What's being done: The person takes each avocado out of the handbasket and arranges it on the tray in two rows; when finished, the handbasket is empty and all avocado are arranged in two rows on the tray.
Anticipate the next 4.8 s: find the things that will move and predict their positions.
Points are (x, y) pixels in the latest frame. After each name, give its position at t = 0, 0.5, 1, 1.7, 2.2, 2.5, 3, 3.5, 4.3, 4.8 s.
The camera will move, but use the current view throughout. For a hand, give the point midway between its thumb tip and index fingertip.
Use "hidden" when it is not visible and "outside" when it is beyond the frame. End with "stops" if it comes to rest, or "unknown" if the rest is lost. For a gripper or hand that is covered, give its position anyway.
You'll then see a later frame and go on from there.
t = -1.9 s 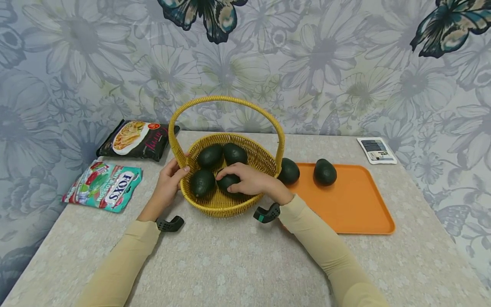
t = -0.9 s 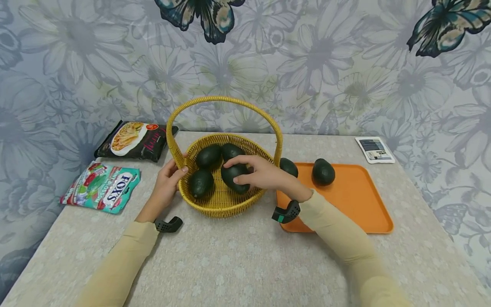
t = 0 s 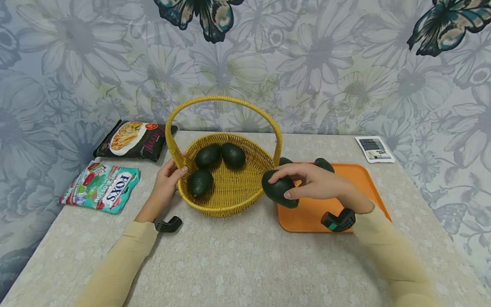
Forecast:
dark green avocado: (280, 188) (320, 185) (354, 175) (360, 172) stops
right hand: (272, 189) (312, 185) (345, 171) (350, 166) (346, 166) (347, 165) (351, 164) (356, 162) (356, 151) (342, 149)

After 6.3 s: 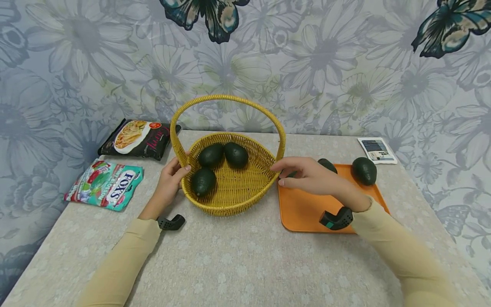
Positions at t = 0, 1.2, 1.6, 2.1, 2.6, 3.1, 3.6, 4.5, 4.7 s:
dark green avocado: (203, 182) (203, 182) (203, 182) (202, 182) (204, 186) (205, 189) (207, 188) (238, 179) (250, 178)
right hand: (269, 176) (209, 181) (197, 176) (190, 180) (191, 188) (191, 190) (194, 190) (224, 177) (238, 174)

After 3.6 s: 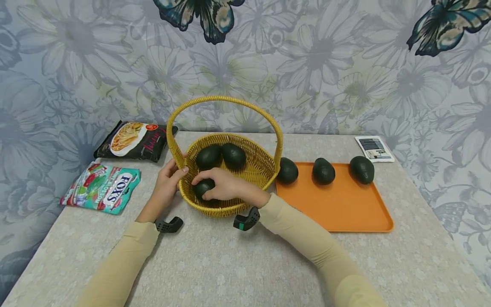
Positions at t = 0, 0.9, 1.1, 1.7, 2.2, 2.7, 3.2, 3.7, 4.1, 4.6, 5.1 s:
dark green avocado: (205, 189) (235, 180) (247, 178) (278, 184) (295, 198) (295, 202) (292, 202) stops
right hand: (191, 191) (222, 178) (235, 175) (270, 182) (286, 195) (287, 199) (283, 199) (284, 197) (285, 196) stops

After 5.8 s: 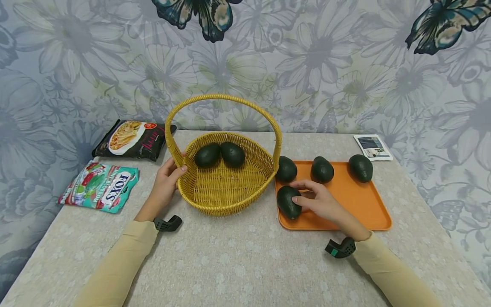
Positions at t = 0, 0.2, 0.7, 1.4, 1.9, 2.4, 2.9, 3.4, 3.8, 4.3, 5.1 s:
dark green avocado: (232, 153) (232, 153) (232, 153) (232, 153) (232, 153) (232, 154) (232, 156) (232, 156) (232, 157) (234, 162) (235, 176)
right hand: (285, 192) (287, 191) (297, 183) (262, 174) (223, 162) (215, 152) (213, 153) (216, 158) (216, 157) (217, 161) (219, 175)

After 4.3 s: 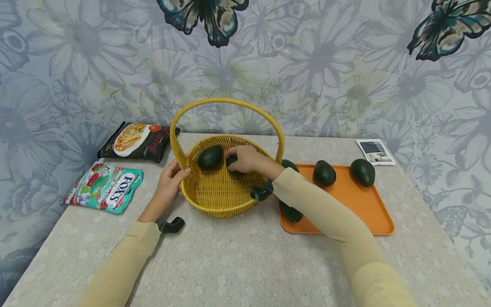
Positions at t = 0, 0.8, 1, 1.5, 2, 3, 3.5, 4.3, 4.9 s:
dark green avocado: (236, 165) (238, 178) (240, 178) (255, 181) (283, 187) (333, 201) (333, 208) (336, 210) (337, 211)
right hand: (220, 163) (222, 177) (225, 177) (243, 179) (273, 184) (325, 195) (323, 202) (327, 201) (329, 198)

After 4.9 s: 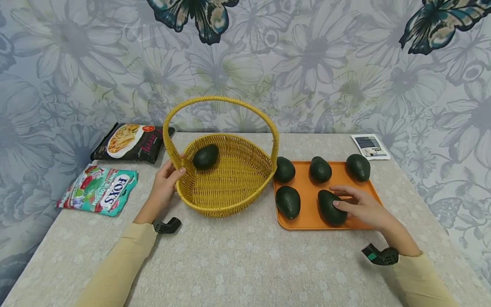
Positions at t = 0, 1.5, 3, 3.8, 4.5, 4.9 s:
dark green avocado: (205, 156) (205, 156) (205, 158) (203, 159) (204, 170) (209, 170)
right hand: (325, 195) (315, 175) (197, 155) (193, 154) (189, 168) (192, 168)

